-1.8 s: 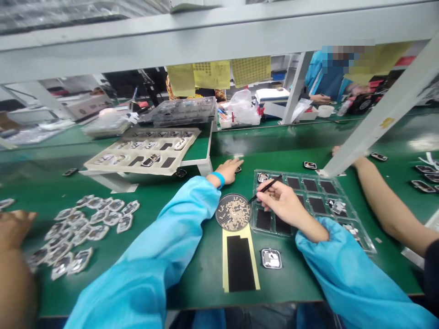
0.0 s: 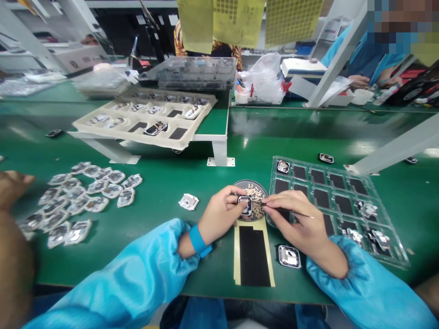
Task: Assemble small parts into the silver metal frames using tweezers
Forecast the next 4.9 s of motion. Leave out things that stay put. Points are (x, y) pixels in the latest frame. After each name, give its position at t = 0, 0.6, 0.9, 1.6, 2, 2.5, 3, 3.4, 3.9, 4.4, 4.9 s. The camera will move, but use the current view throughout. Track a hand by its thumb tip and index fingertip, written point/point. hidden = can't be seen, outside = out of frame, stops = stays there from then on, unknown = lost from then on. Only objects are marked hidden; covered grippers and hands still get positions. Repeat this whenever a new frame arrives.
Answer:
black tweezers: (278, 207) (288, 209) (288, 210) (287, 210) (290, 213) (283, 213) (294, 216) (285, 211) (333, 190) (371, 195) (307, 193)
silver metal frame with dark interior: (244, 206) (245, 207) (246, 207) (245, 207) (245, 207) (245, 207) (245, 208) (244, 208) (243, 198) (250, 213) (242, 209)
left hand: (250, 202)/(246, 196) (250, 199)/(247, 197) (251, 199)/(247, 198) (252, 202)/(248, 198) (250, 204)/(247, 198) (250, 204)/(248, 198) (249, 199)/(248, 196) (246, 197)/(249, 196) (248, 199)/(243, 185) (257, 209)/(250, 203) (251, 204)/(249, 198)
right hand: (269, 210)/(268, 207) (272, 212)/(273, 208) (272, 213)/(272, 208) (271, 213)/(270, 208) (274, 213)/(273, 211) (270, 213)/(267, 211) (273, 216)/(273, 214) (268, 215)/(268, 212) (346, 181)/(322, 187) (364, 201)/(373, 197) (283, 199)/(283, 193)

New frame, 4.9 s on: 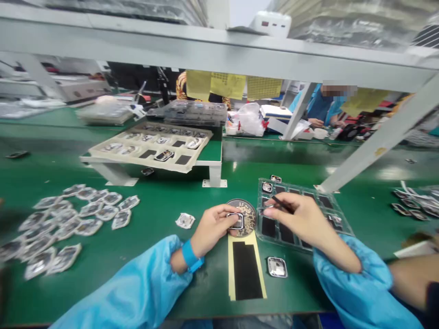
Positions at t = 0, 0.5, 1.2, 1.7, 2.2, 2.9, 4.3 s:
black tweezers: (283, 204) (258, 215) (256, 212) (254, 212) (252, 213) (257, 221) (260, 211)
silver metal frame with dark interior: (236, 221) (240, 213) (240, 218) (238, 219) (236, 221) (244, 219) hidden
white-silver metal frame: (185, 220) (185, 220) (185, 220) (185, 220) (185, 220) (185, 220) (214, 202)
small black and silver insert plate: (269, 206) (240, 220) (241, 218) hidden hidden hidden hidden
right hand: (266, 210)/(266, 206) (244, 220)/(250, 230) (246, 217)/(254, 230) unknown

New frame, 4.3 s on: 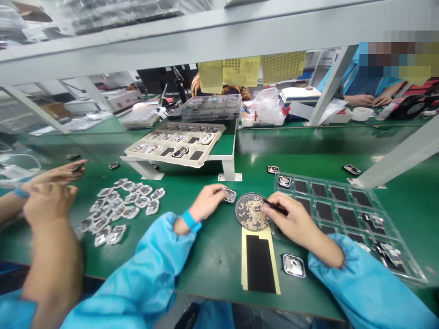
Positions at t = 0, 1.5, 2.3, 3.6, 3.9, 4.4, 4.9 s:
black tweezers: (274, 207) (276, 220) (282, 220) (281, 219) (282, 214) (336, 183) (391, 214)
white-silver metal frame: (229, 195) (251, 223) (251, 223) (250, 222) (249, 221) (241, 215) (243, 223)
left hand: (229, 191)/(232, 193) (254, 221)/(253, 215) (253, 219)/(251, 214) (251, 214)/(251, 212) (249, 212)/(249, 211) (252, 215)/(250, 206) (255, 219)/(251, 217)
right hand: (266, 207)/(267, 210) (266, 227)/(267, 224) (268, 222)/(267, 221) (268, 226)/(268, 220) (275, 220)/(277, 218) (332, 177)/(323, 184) (370, 218)/(369, 221)

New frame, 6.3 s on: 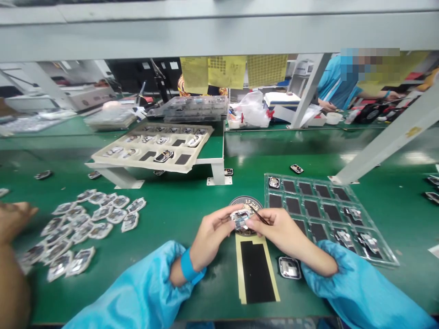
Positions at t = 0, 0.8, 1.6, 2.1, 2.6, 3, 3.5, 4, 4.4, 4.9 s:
black tweezers: (259, 216) (261, 216) (263, 218) (264, 220) (257, 224) (255, 229) (264, 206) (271, 214) (268, 226) (279, 222)
white-silver metal frame: (241, 218) (240, 221) (244, 229) (242, 221) (240, 226) (238, 228) hidden hidden hidden hidden
silver metal frame with dark interior: (228, 172) (228, 172) (228, 172) (228, 172) (228, 172) (228, 172) (228, 172) (234, 193) (239, 215) (243, 224)
left hand: (239, 220)/(245, 206) (246, 227)/(247, 209) (247, 233)/(249, 218) (245, 223)/(248, 216) (241, 228)/(251, 221) (237, 230)/(247, 226) (191, 170)/(193, 170) unknown
right hand: (246, 221)/(250, 230) (248, 220)/(252, 221) unknown

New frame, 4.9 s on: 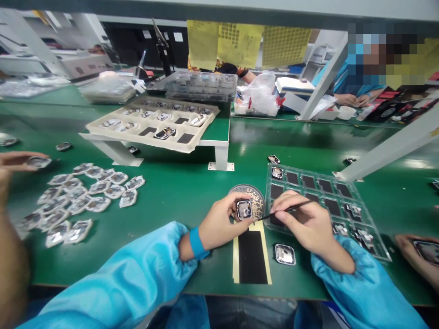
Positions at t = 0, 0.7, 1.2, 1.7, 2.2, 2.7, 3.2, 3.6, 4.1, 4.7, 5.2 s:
black tweezers: (283, 210) (282, 213) (284, 212) (281, 212) (308, 206) (352, 228) (291, 212) (264, 207) (264, 201) stops
silver metal frame with dark interior: (244, 209) (243, 213) (243, 213) (244, 213) (241, 206) (247, 221) (237, 215) (240, 206) (242, 208) stops
small black and silver insert plate: hidden hidden hidden hidden hidden (340, 226) (266, 211) (240, 213) (244, 209) stops
left hand: (252, 220)/(251, 200) (246, 211)/(249, 203) (245, 210)/(250, 203) (243, 207)/(251, 200) (243, 203)/(243, 194) (255, 221)/(247, 213) (243, 204)/(242, 206) (235, 204)/(241, 194) (243, 217)/(245, 196) (244, 215)/(244, 197) (248, 216)/(247, 197)
right hand: (276, 213)/(277, 213) (268, 214)/(265, 213) (268, 214)/(267, 212) (266, 215)/(265, 212) (310, 207)/(302, 213) (344, 231)/(346, 223) (274, 212)/(273, 210) (246, 213)/(251, 219) (248, 210)/(252, 217) (249, 209)/(251, 201) (249, 211)/(253, 201)

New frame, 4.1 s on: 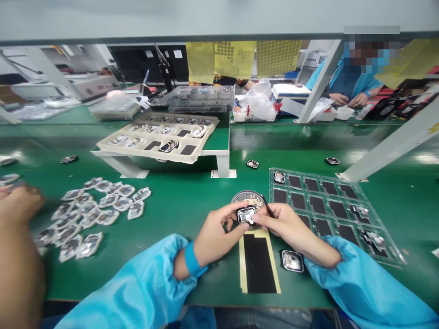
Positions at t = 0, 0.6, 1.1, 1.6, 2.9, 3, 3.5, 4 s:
black tweezers: (268, 207) (267, 206) (268, 208) (268, 208) (265, 207) (264, 207) (274, 208) (261, 221)
left hand: (248, 224)/(249, 203) (248, 222)/(248, 204) (252, 223)/(251, 203) (252, 224)/(250, 204) (251, 218)/(249, 213) (250, 215)/(248, 210) (245, 219)/(249, 214) (243, 221)/(252, 211)
right hand: (252, 216)/(256, 224) (253, 215)/(255, 207) (252, 218)/(256, 208) (253, 218)/(254, 207) (250, 215)/(259, 216) (250, 215)/(257, 216) (260, 210)/(258, 211) (255, 223)/(248, 220)

